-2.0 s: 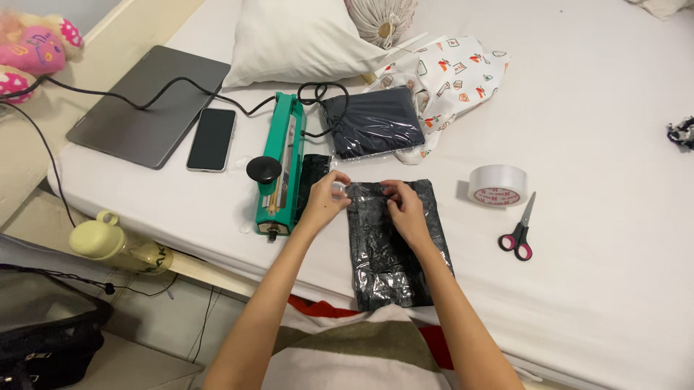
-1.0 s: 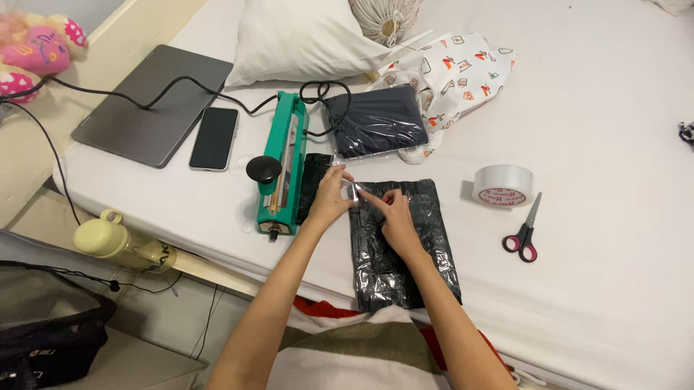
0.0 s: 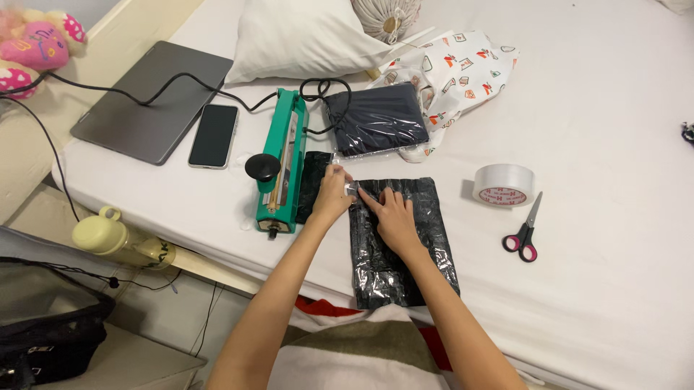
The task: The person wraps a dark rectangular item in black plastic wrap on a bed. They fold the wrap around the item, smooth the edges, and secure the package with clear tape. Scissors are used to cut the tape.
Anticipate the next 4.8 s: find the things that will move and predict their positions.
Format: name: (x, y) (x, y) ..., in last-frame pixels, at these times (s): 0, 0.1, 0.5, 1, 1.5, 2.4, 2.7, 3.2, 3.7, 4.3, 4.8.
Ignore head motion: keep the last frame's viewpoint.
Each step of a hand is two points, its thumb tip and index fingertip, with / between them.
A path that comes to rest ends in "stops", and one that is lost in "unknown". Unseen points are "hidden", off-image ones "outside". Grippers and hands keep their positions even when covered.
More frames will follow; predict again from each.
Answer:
black plastic bag: (401, 244) (401, 244) (401, 244) (401, 244) (401, 244) (401, 244) (404, 254) (386, 244) (374, 279) outside outside
left hand: (354, 201)/(349, 181) (351, 198)/(349, 180) (343, 194)/(344, 177) (334, 188)/(341, 176) (373, 227)/(356, 200) (361, 215)/(344, 200) (359, 212)/(346, 200) (368, 184)/(354, 173) (388, 228)/(384, 219) (379, 336)/(373, 323) (372, 355)/(368, 344)
right hand: (388, 215)/(361, 189) (389, 215)/(362, 187) (366, 198)/(363, 187) (359, 218)/(359, 187) (360, 216)/(359, 188) (368, 213)/(361, 184) (365, 189)/(363, 168) (400, 170)/(392, 140) (435, 209)/(442, 203) (432, 310)/(429, 294) (430, 331)/(434, 321)

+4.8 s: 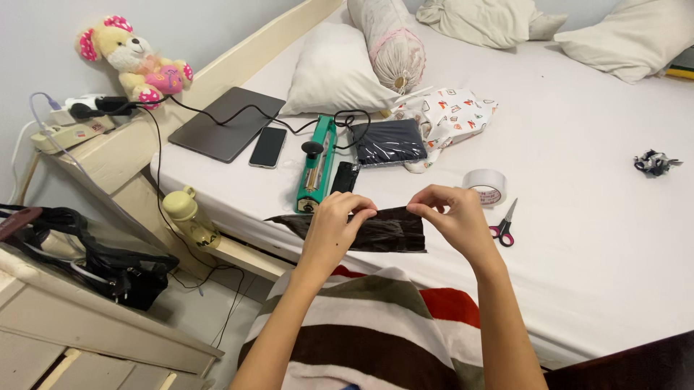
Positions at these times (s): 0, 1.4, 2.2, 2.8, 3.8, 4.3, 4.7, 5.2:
black plastic bag: (363, 230) (389, 217) (426, 164) (390, 209) (386, 185) stops
left hand: (373, 212)/(371, 210) (373, 189)/(368, 192) (397, 141)/(388, 126) (347, 242)/(361, 230) (382, 226)/(371, 210) (374, 211)/(370, 201) (374, 190)/(362, 174) (384, 197)/(378, 173)
right hand: (408, 206)/(412, 206) (420, 213)/(420, 208) (448, 171)/(456, 175) (417, 258)/(409, 247) (363, 201)/(365, 180) (370, 195)/(373, 175) (401, 191)/(406, 174) (387, 193)/(386, 171)

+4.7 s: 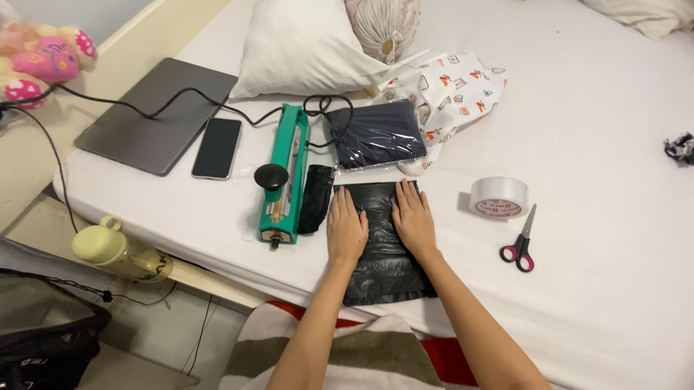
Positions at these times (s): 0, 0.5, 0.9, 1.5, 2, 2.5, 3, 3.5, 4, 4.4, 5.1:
dark folded garment in clear plastic: (375, 135) (375, 135) (375, 135) (429, 152) (411, 277) (399, 260) (399, 260) (399, 260) (399, 260) (405, 264) (402, 276)
left hand: (362, 211)/(345, 190) (374, 216)/(365, 185) (372, 215)/(353, 185) (356, 193)/(346, 172) (396, 249)/(390, 227) (405, 248)/(395, 218) (401, 243)/(392, 216) (400, 243)/(390, 219) (399, 242)/(389, 218) (389, 235)/(385, 213) (370, 264)/(354, 248)
right hand: (395, 207)/(400, 184) (377, 210)/(375, 181) (394, 162)/(391, 165) (451, 160)/(454, 146) (454, 253)/(461, 232) (403, 248)/(409, 219) (399, 244)/(402, 218) (401, 245)/(401, 219) (403, 244)/(400, 218) (442, 226)/(425, 213) (441, 274)/(442, 257)

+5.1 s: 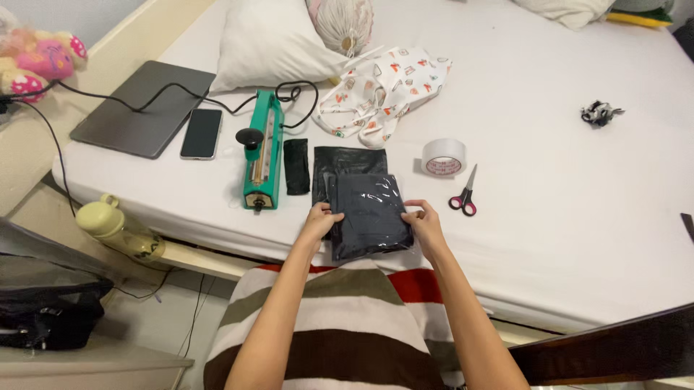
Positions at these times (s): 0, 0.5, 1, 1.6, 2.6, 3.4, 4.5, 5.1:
black plastic bag: (345, 173) (345, 173) (355, 188) (352, 177) (351, 181) (352, 181) (353, 179) (359, 180)
dark folded garment in clear plastic: (370, 216) (386, 207) (420, 204) (407, 247) (378, 286) (378, 284) (371, 282) (361, 282)
left hand: (343, 211)/(331, 203) (360, 212)/(350, 190) (354, 230)/(353, 207) (339, 223)/(343, 213) (337, 221)/(342, 206) (340, 225)/(342, 211) (332, 211)/(338, 209) (340, 210)/(364, 195)
right hand: (403, 215)/(404, 203) (413, 217)/(427, 203) (441, 211)/(461, 189) (434, 247)/(448, 220) (401, 276)/(409, 253) (384, 260)/(419, 236) (388, 255)/(388, 233) (377, 250)/(374, 226)

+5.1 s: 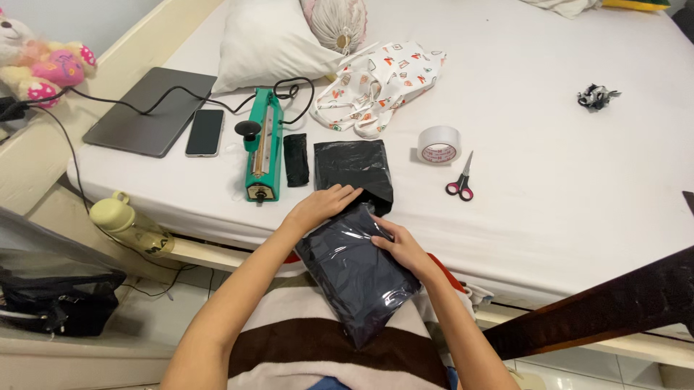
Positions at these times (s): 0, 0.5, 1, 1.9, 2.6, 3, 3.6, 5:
black plastic bag: (354, 174) (346, 174) (345, 170) (337, 173) (334, 166) (334, 171) (339, 171) (344, 174)
dark folded garment in clear plastic: (357, 271) (372, 259) (374, 252) (365, 253) (370, 249) (374, 248) (367, 241) (364, 227)
left hand: (336, 203)/(358, 187) (321, 208)/(347, 197) (319, 212)/(327, 205) (316, 216)/(321, 206) (323, 219)/(328, 206) (328, 219)/(307, 215) (333, 212)/(314, 210) (337, 212)/(314, 206)
right hand: (372, 240)/(370, 218) (391, 230)/(390, 213) (394, 225)/(393, 210) (381, 223)/(385, 192) (348, 225)/(352, 210) (380, 210)/(383, 188) (383, 205)/(389, 199) (381, 204)/(390, 199)

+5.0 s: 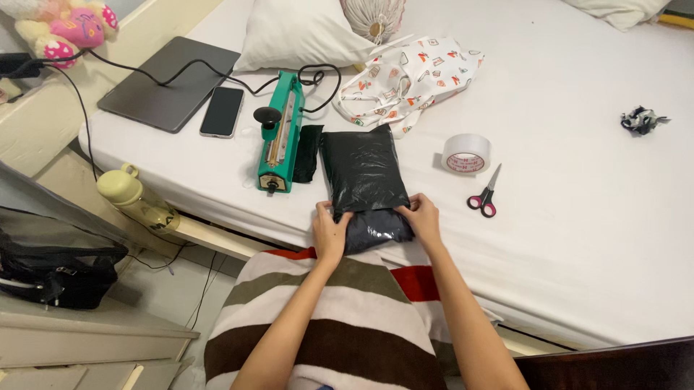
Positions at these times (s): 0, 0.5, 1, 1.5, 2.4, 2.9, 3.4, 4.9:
dark folded garment in clear plastic: (377, 230) (375, 218) (367, 213) (369, 212) (367, 211) (367, 216) (369, 212) hidden
left hand: (352, 211)/(328, 202) (357, 210)/(327, 200) (358, 224)/(330, 204) (351, 226)/(332, 203) (350, 225)/(339, 206) (348, 222)/(336, 215) (347, 219)/(335, 209) (338, 207)/(335, 202)

